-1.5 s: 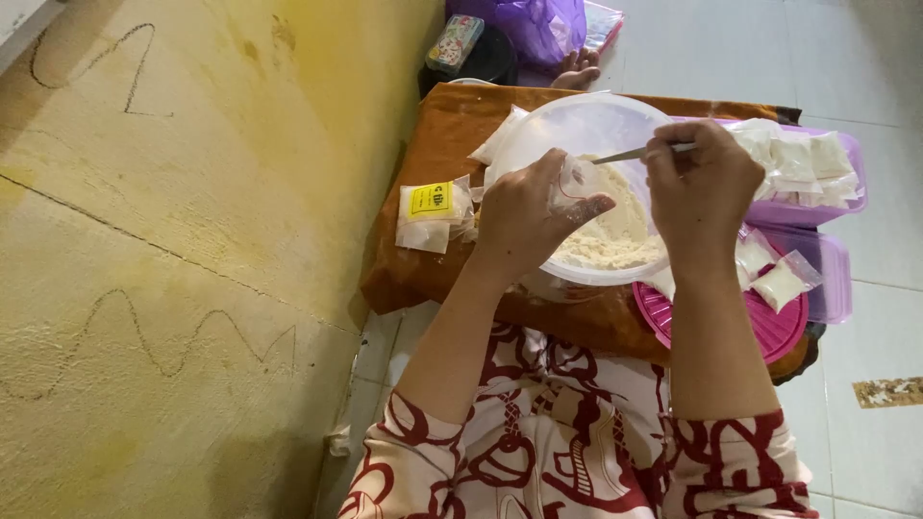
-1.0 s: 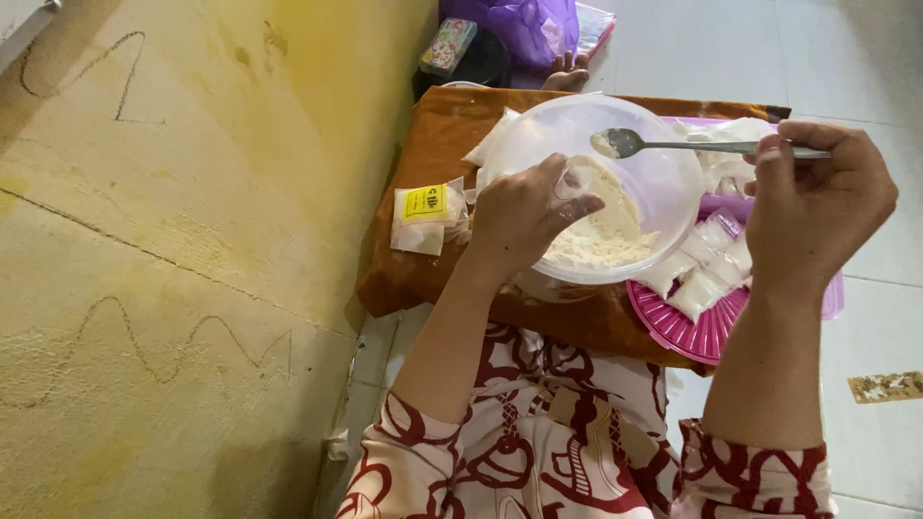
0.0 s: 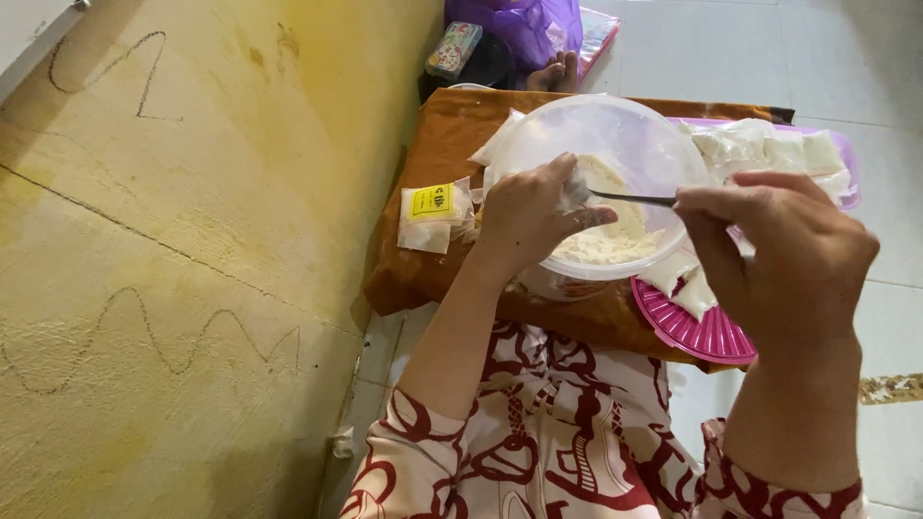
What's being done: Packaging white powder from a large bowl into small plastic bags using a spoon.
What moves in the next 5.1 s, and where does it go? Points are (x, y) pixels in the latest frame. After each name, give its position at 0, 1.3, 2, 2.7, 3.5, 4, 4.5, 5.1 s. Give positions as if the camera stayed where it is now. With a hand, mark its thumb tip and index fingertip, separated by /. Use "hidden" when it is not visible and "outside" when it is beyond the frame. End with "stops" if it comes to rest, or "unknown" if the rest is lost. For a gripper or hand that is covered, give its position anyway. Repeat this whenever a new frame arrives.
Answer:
long metal spoon: (645, 199) (615, 168) (609, 174) (613, 175) (611, 175) (607, 181) (609, 178) (631, 151)
small clear zip bag: (573, 195) (569, 183) (572, 187) (567, 186) (562, 177) (575, 186) stops
left hand: (616, 221)/(568, 176) (572, 198)/(569, 159) (580, 185)/(585, 166) (573, 203)/(569, 146) (586, 181)/(568, 162) (611, 206)/(561, 176) (606, 201)/(563, 183) (607, 208)/(567, 181)
right hand: (678, 195)/(693, 198) (634, 160)/(629, 154) (630, 161)/(626, 157) (630, 162)/(625, 156) (633, 165)/(625, 158) (624, 180)/(618, 172) (623, 176)/(620, 167) (689, 151)/(687, 135)

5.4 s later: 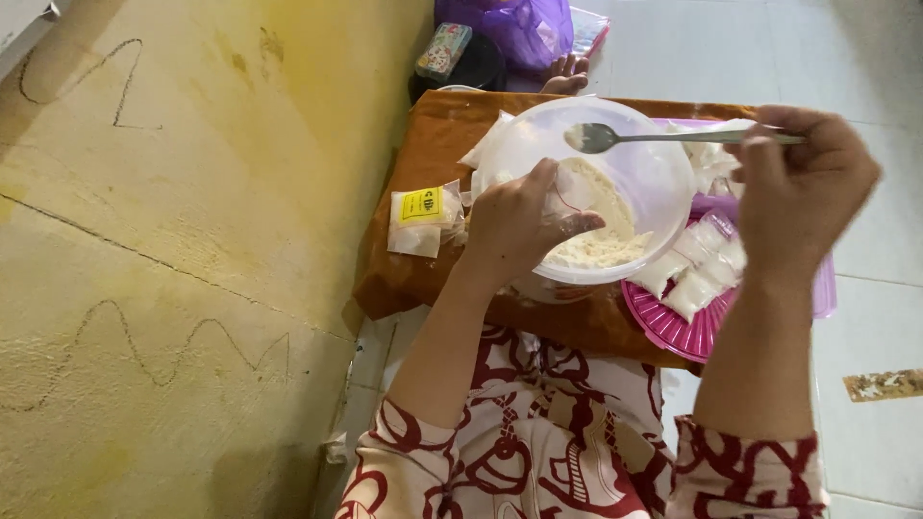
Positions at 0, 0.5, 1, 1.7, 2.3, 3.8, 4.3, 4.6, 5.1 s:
long metal spoon: (684, 137) (730, 164) (671, 205) (605, 161) (606, 173) (595, 186) (594, 181) (597, 171) (678, 138)
left hand: (602, 223)/(553, 186) (601, 226)/(557, 192) (595, 215)/(558, 174) (582, 203)/(561, 174) (599, 218)/(562, 176) (586, 219)/(556, 190) (585, 219)/(555, 191) (590, 224)/(550, 196) (599, 225)/(556, 184)
right hand: (764, 132)/(765, 117) (814, 142)/(845, 109) (722, 205)/(751, 186) (634, 150)/(627, 128) (627, 162)/(622, 151) (612, 180)/(607, 174) (617, 169)/(611, 165) (627, 164)/(625, 150) (764, 130)/(764, 114)

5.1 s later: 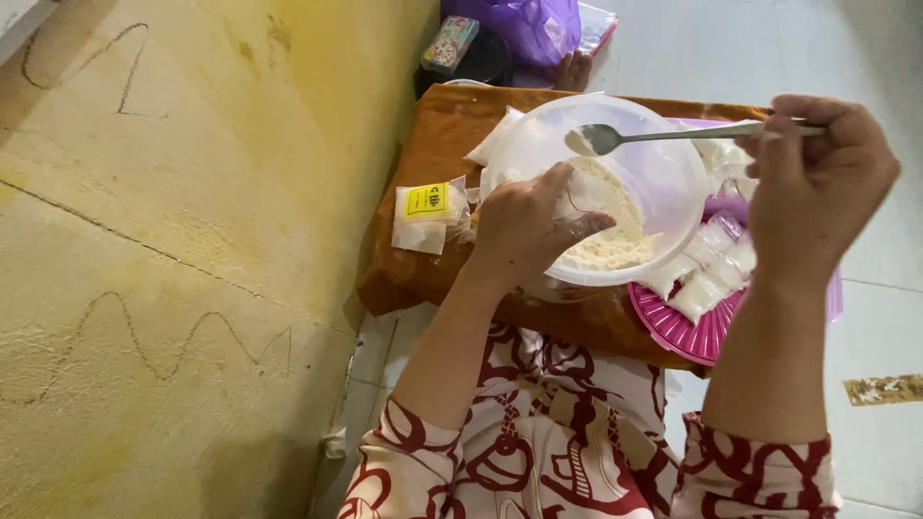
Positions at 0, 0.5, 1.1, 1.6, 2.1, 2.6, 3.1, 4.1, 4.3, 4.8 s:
long metal spoon: (692, 134) (739, 141) (745, 155) (606, 154) (604, 156) (605, 148) (720, 129) (755, 160) (742, 170) (667, 196)
small clear zip bag: (580, 199) (581, 201) (579, 201) (567, 179) (573, 183) (569, 185) (573, 197) stops
left hand: (610, 221)/(566, 179) (611, 223)/(565, 179) (607, 223)/(563, 180) (576, 186)/(570, 168) (605, 199)/(563, 170) (606, 211)/(559, 166) (610, 220)/(559, 176) (613, 229)/(563, 179) (613, 229)/(564, 178) (604, 222)/(564, 174)
right hand: (780, 128)/(781, 111) (820, 123)/(847, 106) (825, 150)/(834, 132) (635, 145)/(630, 141) (631, 148)/(627, 140) (628, 138)/(630, 137) (803, 127)/(815, 112) (859, 140)/(858, 128) (829, 146)/(844, 131) (732, 221)/(736, 220)

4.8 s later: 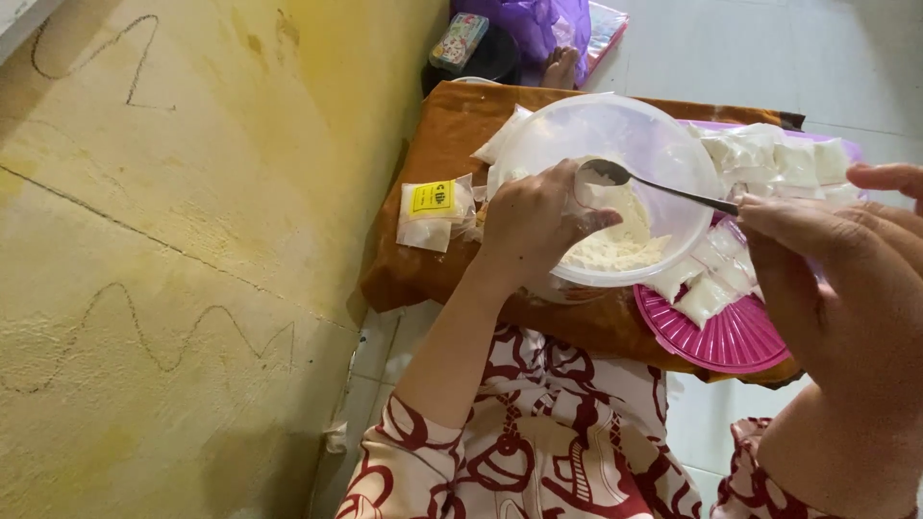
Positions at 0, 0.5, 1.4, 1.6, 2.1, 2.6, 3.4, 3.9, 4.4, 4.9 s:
long metal spoon: (685, 195) (673, 149) (620, 167) (619, 165) (616, 165) (617, 158) (763, 151) (736, 179) (690, 208) (685, 159)
left hand: (617, 219)/(577, 170) (596, 188)/(576, 167) (613, 198)/(571, 176) (614, 199)/(573, 176) (611, 199)/(571, 175) (612, 199)/(572, 173) (627, 222)/(572, 186) (625, 233)/(580, 172) (625, 218)/(585, 177) (595, 194)/(571, 162)
right hand: (752, 221)/(757, 220) (733, 127)/(727, 116) (643, 159)/(642, 152) (641, 158)/(641, 152) (640, 159)/(637, 154) (635, 155)/(638, 152) (888, 164)/(887, 133) (847, 149)/(859, 147) (773, 236)/(771, 234) (759, 144)/(762, 126)

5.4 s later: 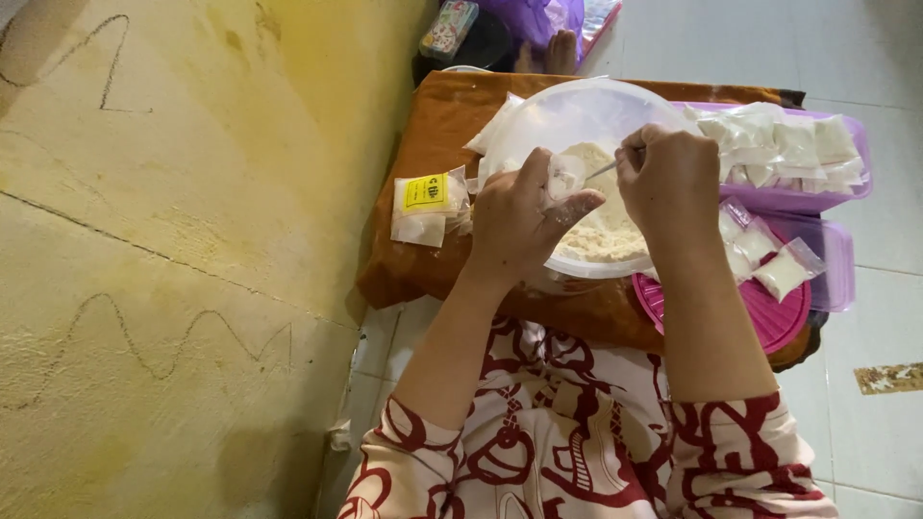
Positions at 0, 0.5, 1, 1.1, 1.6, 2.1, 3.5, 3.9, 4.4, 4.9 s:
long metal spoon: (606, 167) (605, 159) (606, 157) (606, 161) (606, 156) (603, 152) (739, 159) (713, 168) (653, 201) (702, 175)
small clear zip bag: (564, 179) (565, 180) (566, 179) (566, 179) (567, 180) (566, 180) (574, 194) stops
left hand: (594, 197)/(553, 176) (593, 197)/(553, 181) (593, 199)/(553, 180) (592, 199)/(551, 179) (595, 199)/(554, 180) (595, 198)/(553, 179) (607, 215)/(555, 182) (607, 216)/(556, 195) (612, 217)/(559, 183) (605, 209)/(558, 186)
right hand: (627, 158)/(629, 151) (624, 150)/(627, 148) (622, 148)/(627, 145) (626, 151)/(629, 150) (625, 148)/(628, 146) (621, 148)/(622, 142) (854, 144)/(859, 129) (812, 137)/(822, 132) (721, 189)/(719, 204) (827, 185)/(836, 189)

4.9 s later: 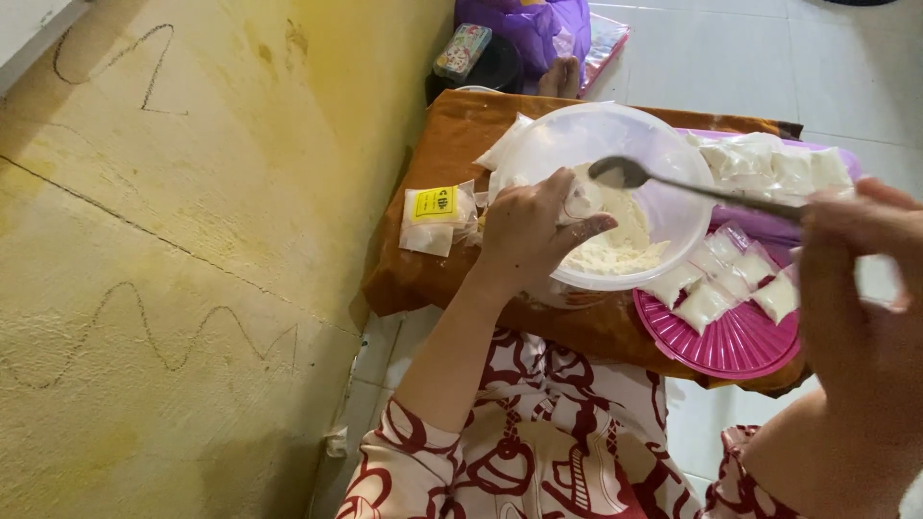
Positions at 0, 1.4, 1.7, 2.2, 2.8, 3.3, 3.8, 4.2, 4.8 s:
long metal spoon: (707, 192) (619, 179) (616, 177) (616, 168) (639, 146) (741, 156) (666, 200) (670, 209) (643, 196)
small clear zip bag: (581, 202) (579, 201) (579, 202) (576, 201) (579, 209) (581, 210) (581, 207) (581, 205) (607, 188)
left hand: (612, 222)/(567, 198) (605, 210)/(567, 199) (604, 210)/(566, 198) (605, 214)/(567, 193) (616, 226)/(563, 204) (613, 228)/(569, 194) (616, 227)/(564, 203) (613, 227)/(566, 199) (630, 203)/(591, 178)
right hand: (824, 206)/(833, 209) (640, 172)/(644, 166) (639, 170)/(640, 162) (638, 161)/(643, 157) (701, 147)/(703, 131) (860, 145)/(869, 132) (747, 178)/(772, 182) (755, 245)/(752, 255) (658, 186)/(655, 180)

